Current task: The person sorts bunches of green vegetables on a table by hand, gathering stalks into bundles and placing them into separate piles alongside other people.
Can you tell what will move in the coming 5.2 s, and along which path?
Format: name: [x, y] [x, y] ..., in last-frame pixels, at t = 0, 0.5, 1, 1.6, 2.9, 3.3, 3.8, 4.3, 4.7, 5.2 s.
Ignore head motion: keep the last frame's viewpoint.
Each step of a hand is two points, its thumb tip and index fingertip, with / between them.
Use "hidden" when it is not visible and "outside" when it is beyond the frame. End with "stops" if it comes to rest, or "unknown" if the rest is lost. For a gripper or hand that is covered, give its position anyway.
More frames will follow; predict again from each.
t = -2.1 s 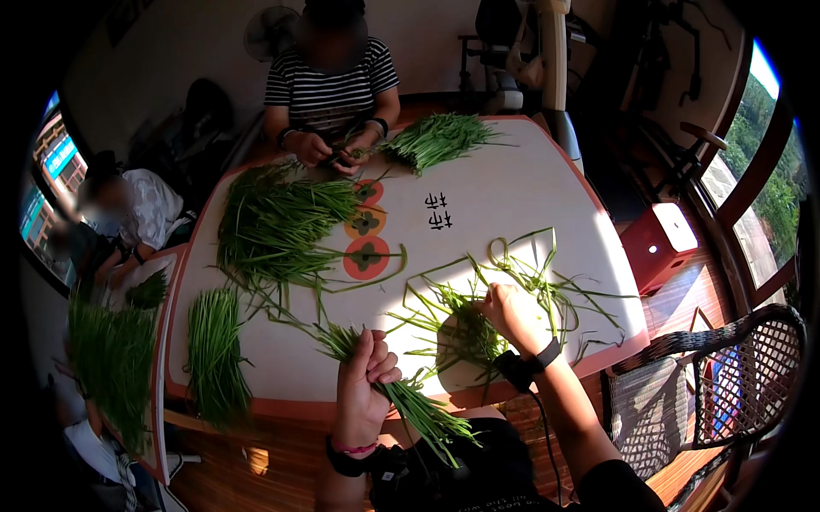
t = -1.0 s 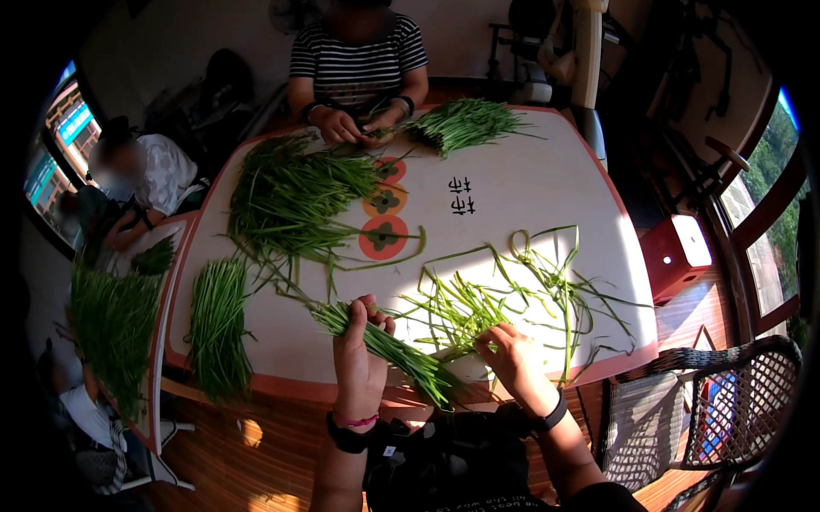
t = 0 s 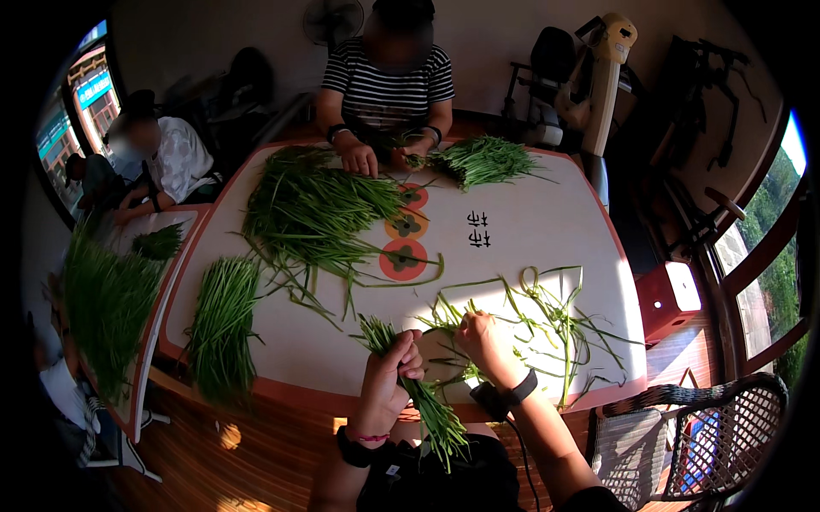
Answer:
small bundle of green chives: [413, 384] [419, 374] [362, 361] [426, 382] [438, 377] [415, 371] [393, 369] [429, 379] [425, 378] [420, 380]
left hand: [408, 332]/[417, 337] [409, 335]/[422, 340] [303, 319]/[314, 317] [421, 341]/[429, 347] [444, 350]/[451, 351] [404, 332]/[414, 336] [392, 341]/[402, 337] [434, 360]/[435, 370] [415, 343]/[424, 350] [411, 345]/[421, 350]
right hand: [461, 330]/[469, 329] [444, 372]/[446, 367] [496, 352]/[507, 350] [490, 363]/[491, 361] [467, 364]/[470, 361] [473, 369]/[477, 369] [492, 361]/[490, 352] [502, 356]/[506, 342] [551, 352]/[560, 348] [490, 386]/[491, 381]

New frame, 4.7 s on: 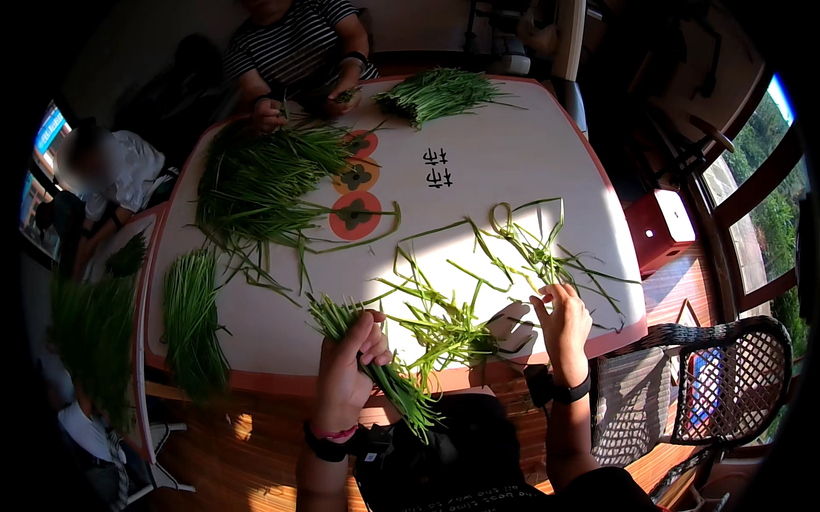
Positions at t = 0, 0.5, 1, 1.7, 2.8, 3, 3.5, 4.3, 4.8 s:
small bundle of green chives: [374, 361] [370, 363] [426, 356] [362, 352] [290, 353] [152, 371] [195, 313] stops
bunch of chive trimmings: [446, 330] [446, 330] [446, 330] [446, 330] [446, 330] [446, 330] [442, 328] [526, 280] [511, 296]
left hand: [366, 314]/[378, 321] [362, 318]/[375, 321] [449, 364]/[445, 355] [353, 314]/[358, 291] [267, 309]/[297, 313] [143, 311]/[162, 322] [195, 269]/[156, 269] [288, 296]/[280, 268] [316, 320]/[320, 294]
right hand: [536, 300]/[545, 294] [469, 346]/[469, 340] [454, 355]/[456, 347] [552, 296]/[559, 297] [443, 352]/[449, 347] [456, 348]/[460, 345] [467, 356]/[476, 346] [531, 277]/[531, 259] [492, 326]/[512, 285]

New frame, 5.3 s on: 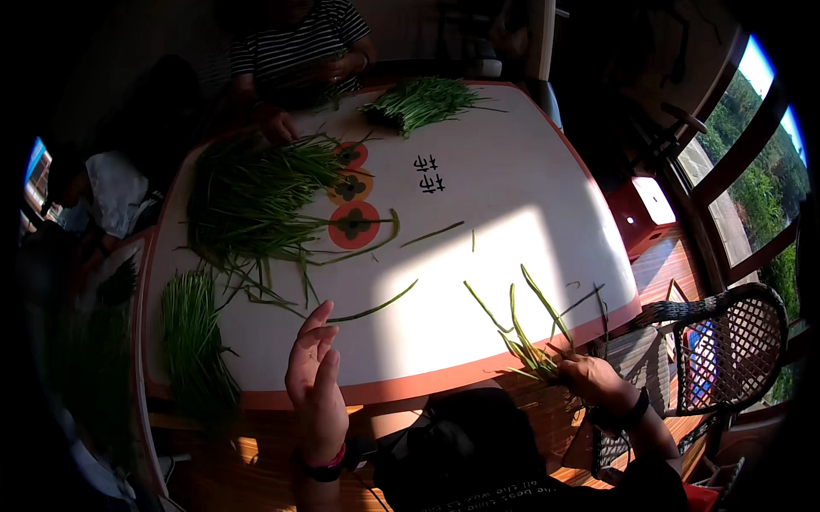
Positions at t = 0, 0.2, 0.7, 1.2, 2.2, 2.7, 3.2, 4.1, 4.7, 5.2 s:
bunch of chive trimmings: [545, 358] [572, 409] hidden hidden hidden hidden hidden hidden hidden hidden
large bundle of green chives: [94, 362] [94, 362] [94, 362] [94, 362] [94, 362] [93, 362] [122, 349] [128, 358] stops
left hand: [338, 349]/[340, 327] [347, 363]/[358, 345] [276, 484]/[267, 472] [187, 445]/[173, 431] unknown
right hand: [566, 380]/[557, 371] [574, 408]/[568, 388] [507, 408]/[477, 393] [393, 428]/[375, 409] unknown

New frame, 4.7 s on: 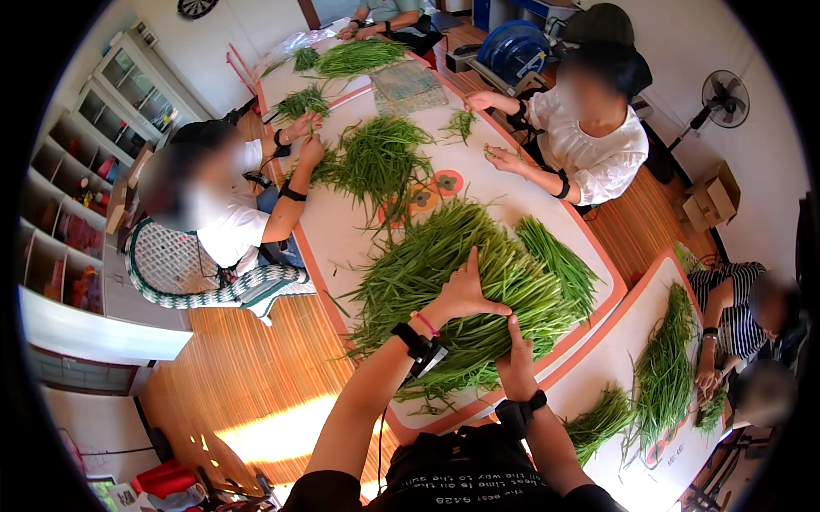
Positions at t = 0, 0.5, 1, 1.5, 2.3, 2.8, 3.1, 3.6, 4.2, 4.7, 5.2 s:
large bundle of green chives: [468, 297] [479, 308] [497, 308] [510, 293] [601, 448] outside outside [642, 484] stops
red plastic stool: hidden hidden hidden hidden hidden outside outside outside outside [524, 483] hidden
left hand: [507, 312]/[472, 247] [515, 323]/[485, 281] [542, 345]/[498, 288] [577, 373]/[525, 279] outside unknown
right hand: [499, 344]/[511, 315] [508, 360]/[518, 326] [553, 353]/[527, 328] [588, 365]/[558, 329] outside/[613, 491] outside outside [663, 492]/[662, 484] [639, 507]/[651, 508] outside outside/[533, 510]

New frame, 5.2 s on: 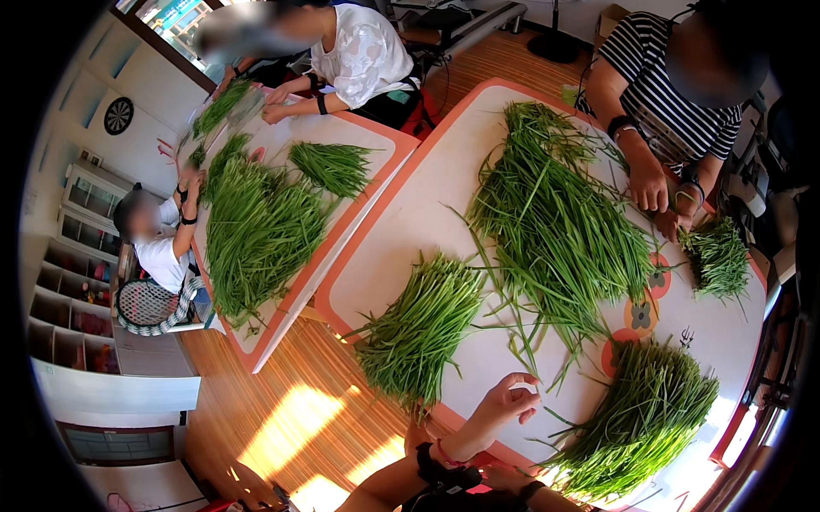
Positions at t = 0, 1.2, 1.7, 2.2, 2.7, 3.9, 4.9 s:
red plastic stool: hidden hidden hidden [485, 425] [480, 447] stops
a few chive stalks: hidden hidden hidden hidden [561, 446] [590, 406] [577, 407]
left hand: [533, 396]/[536, 389] [485, 412]/[493, 420] [486, 430]/[500, 431] [512, 440]/[522, 421] [541, 384]/[542, 395] [587, 410]/[601, 393] [582, 397]/[590, 390]
right hand: [475, 480]/[474, 474] [451, 420]/[455, 413] [445, 410]/[448, 401] [428, 457]/[424, 444] [570, 469]/[581, 459] [594, 406]/[601, 402] [604, 405]/[599, 403]

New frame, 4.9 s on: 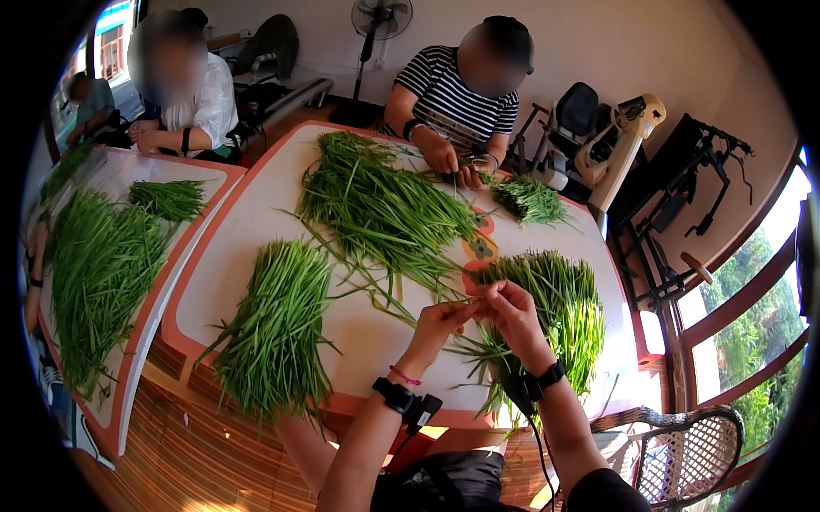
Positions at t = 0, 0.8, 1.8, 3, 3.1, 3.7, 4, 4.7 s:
a few chive stalks: [474, 320] [469, 336] [447, 344] stops
left hand: [472, 312]/[476, 309] [455, 301]/[457, 306] [440, 294]/[450, 298] [450, 301]/[458, 304] [448, 299]/[456, 304] [442, 298]/[453, 303] [448, 300]/[456, 306] [444, 299]/[459, 313]
right hand: [496, 289]/[491, 293] [539, 414]/[544, 405] [467, 321]/[471, 320] [470, 319]/[475, 313] [465, 322]/[470, 316] [533, 317]/[534, 316] [537, 317]/[540, 315] [482, 337]/[486, 331]

